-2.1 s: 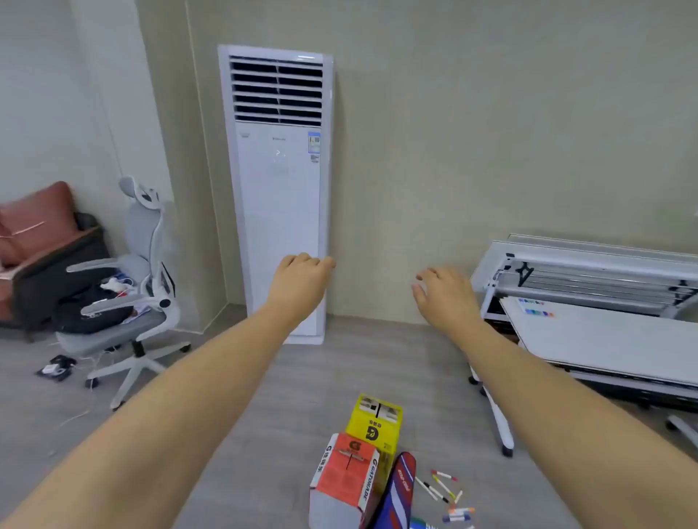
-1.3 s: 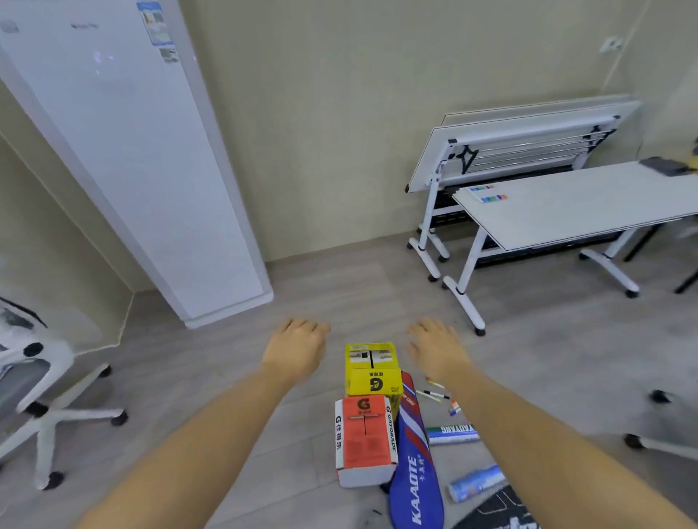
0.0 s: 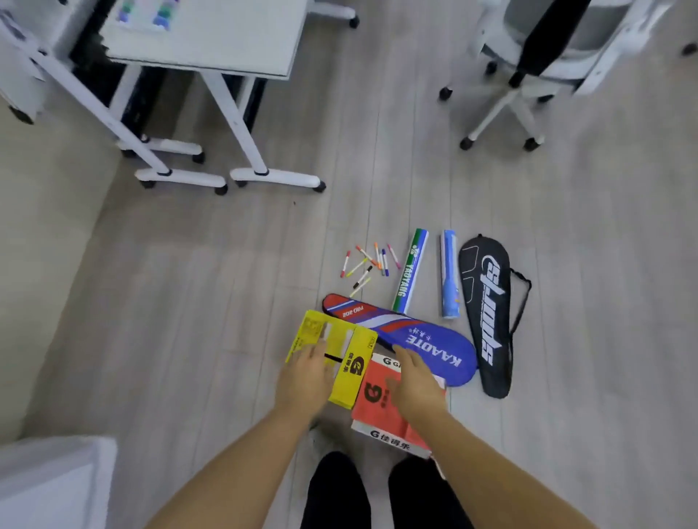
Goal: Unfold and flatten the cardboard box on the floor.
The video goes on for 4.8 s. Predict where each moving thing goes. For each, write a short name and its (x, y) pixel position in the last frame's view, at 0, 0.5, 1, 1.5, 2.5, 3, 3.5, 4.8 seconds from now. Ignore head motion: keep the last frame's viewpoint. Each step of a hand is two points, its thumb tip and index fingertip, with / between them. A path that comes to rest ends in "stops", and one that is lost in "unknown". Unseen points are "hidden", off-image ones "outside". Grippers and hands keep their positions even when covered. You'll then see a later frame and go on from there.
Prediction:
yellow Gatorade cardboard box: (333, 354) (333, 354) (328, 358) (330, 361) (224, 402) (136, 370) (76, 354) (20, 363)
red Gatorade cardboard box: (390, 406) (390, 406) (407, 396) (408, 395) (307, 350) (201, 300) (110, 264) (24, 282)
left hand: (328, 366)/(326, 341) (348, 379)/(339, 355) (347, 390)/(349, 371) (351, 397)/(361, 381) (212, 414)/(209, 392) (141, 392)/(131, 380) (62, 350)/(43, 345) (39, 336)/(18, 350)
right hand: (392, 379)/(394, 346) (377, 398)/(393, 373) (377, 385)/(374, 393) (361, 373)/(360, 383) (247, 379)/(249, 383) (140, 332)/(144, 335) (47, 303)/(52, 310) (2, 330)/(9, 331)

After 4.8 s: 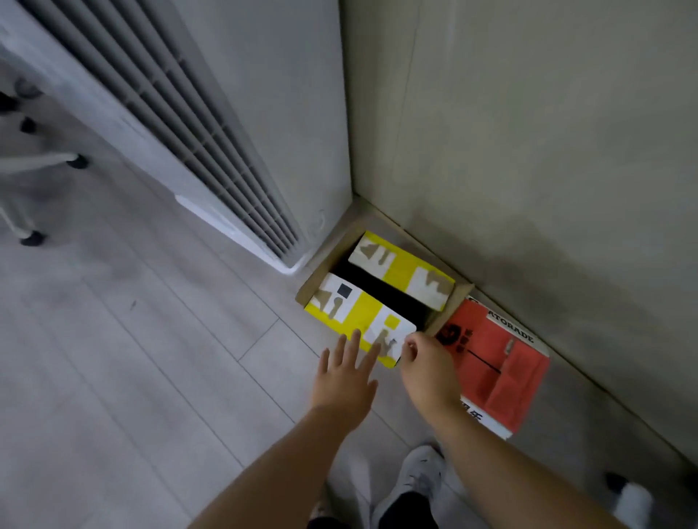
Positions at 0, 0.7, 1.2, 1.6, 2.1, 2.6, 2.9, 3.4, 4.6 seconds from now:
yellow Gatorade cardboard box: (382, 294) (371, 301) (369, 324) (323, 347) (216, 400) (269, 373) (265, 373) (259, 378) (248, 351)
red Gatorade cardboard box: (491, 365) (457, 374) (457, 374) (457, 374) (457, 374) (457, 374) (457, 374) (457, 374) hidden
left hand: (374, 376)/(375, 338) (324, 361)/(322, 327) (312, 277)/(311, 269) (257, 328)/(256, 326) (227, 382)/(224, 389) (292, 393)/(287, 365) (264, 398)/(255, 375) (250, 421)/(233, 399) (193, 394)/(194, 374)
right hand: (410, 345)/(405, 350) (333, 330)/(345, 292) (344, 301)/(355, 272) (297, 324)/(296, 307) (270, 368)/(273, 364) (363, 357)/(357, 349) (308, 387)/(303, 375) (276, 408)/(267, 387) (260, 362)/(259, 338)

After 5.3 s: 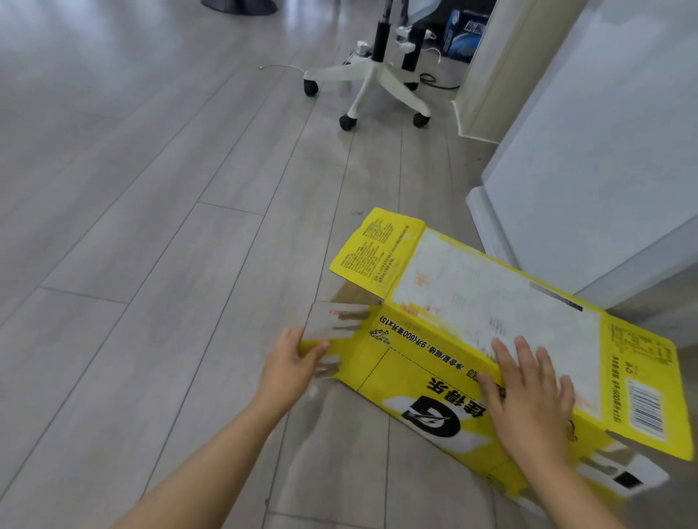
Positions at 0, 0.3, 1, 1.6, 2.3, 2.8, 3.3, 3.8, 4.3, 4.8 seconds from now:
yellow Gatorade cardboard box: (496, 349) (485, 372) (465, 394) (463, 372) (483, 393) (464, 407) (447, 411) (438, 413) (491, 467) (564, 500)
left hand: (329, 342)/(321, 342) (309, 391)/(308, 383) (356, 275)/(373, 247) (308, 248)/(322, 268) (422, 323)/(390, 282) (402, 384)/(371, 356) (378, 400)/(387, 355) (366, 420)/(369, 366) (427, 510)/(423, 436) outside/(493, 464)
right hand: (484, 374)/(499, 347) (480, 378)/(496, 350) (447, 407)/(471, 369) (448, 402)/(470, 366) (446, 410)/(467, 374) (416, 448)/(443, 413) (401, 456)/(421, 408) (399, 463)/(418, 413) (464, 527)/(475, 463) outside

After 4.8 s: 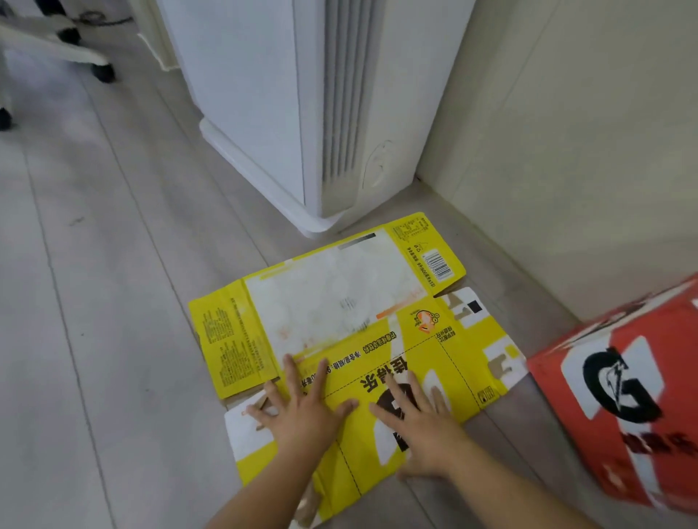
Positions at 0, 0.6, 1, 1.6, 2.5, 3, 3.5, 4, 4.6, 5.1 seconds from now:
yellow Gatorade cardboard box: (351, 349) (358, 327) (381, 321) (410, 302) (501, 262) stops
red Gatorade cardboard box: (627, 393) (627, 393) (627, 393) (627, 393) outside outside (688, 381) outside (494, 300) (432, 266)
left hand: (357, 395)/(320, 358) (331, 365)/(300, 332) (368, 382)/(342, 343) (386, 368)/(378, 324) outside outside (635, 260)/(607, 231) outside (648, 59)/outside (392, 335)/(377, 259)
right hand: (397, 465)/(372, 397) (388, 431)/(364, 382) (453, 405)/(418, 364) (414, 420)/(411, 373) outside outside outside outside outside (590, 262)/(621, 189)

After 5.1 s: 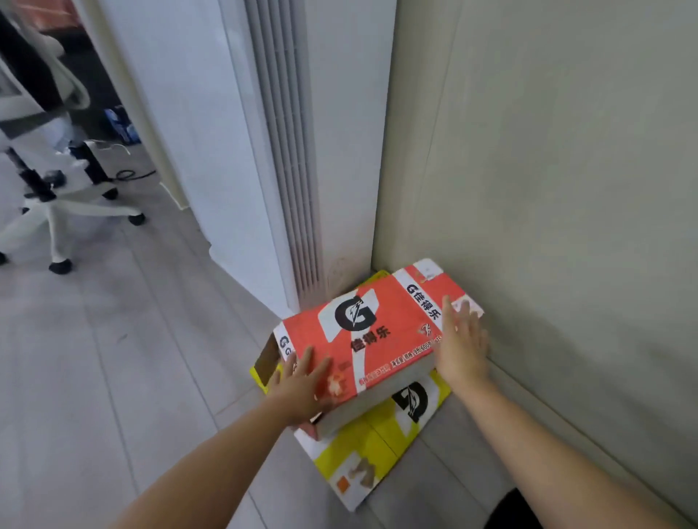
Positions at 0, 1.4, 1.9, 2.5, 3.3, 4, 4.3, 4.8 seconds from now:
red Gatorade cardboard box: (371, 347) (339, 350) (343, 362) (355, 383) (359, 377) (374, 358) stops
left hand: (337, 399)/(327, 352) (295, 423)/(296, 413) (276, 459)/(292, 429) (259, 459)/(259, 440) (292, 473)/(290, 433) (320, 424)/(319, 400) (341, 410)/(331, 385) (363, 388)/(354, 357)
right hand: (442, 342)/(447, 301) (314, 349)/(322, 328) (309, 374)/(314, 349) (325, 423)/(332, 392) (301, 510)/(304, 447) (331, 457)/(332, 418) (352, 438)/(364, 406) (355, 413)/(376, 378)

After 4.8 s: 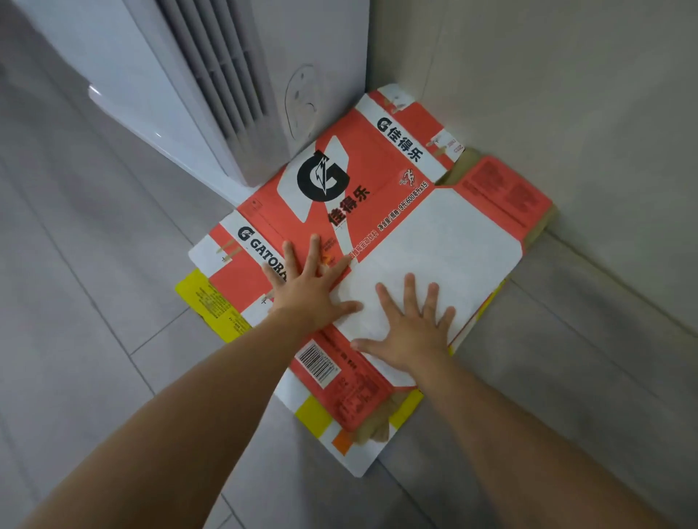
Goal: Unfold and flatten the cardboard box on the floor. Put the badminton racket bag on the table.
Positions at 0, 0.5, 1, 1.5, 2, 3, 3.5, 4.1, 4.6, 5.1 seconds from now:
left hand: (363, 300)/(346, 252) (368, 242)/(351, 193) (347, 229)/(321, 184) (365, 274)/(339, 226) (361, 281)/(346, 240) unknown
right hand: (352, 339)/(383, 282) (355, 315)/(387, 257) (354, 318)/(386, 259) (362, 333)/(395, 277) (372, 328)/(396, 278) unknown

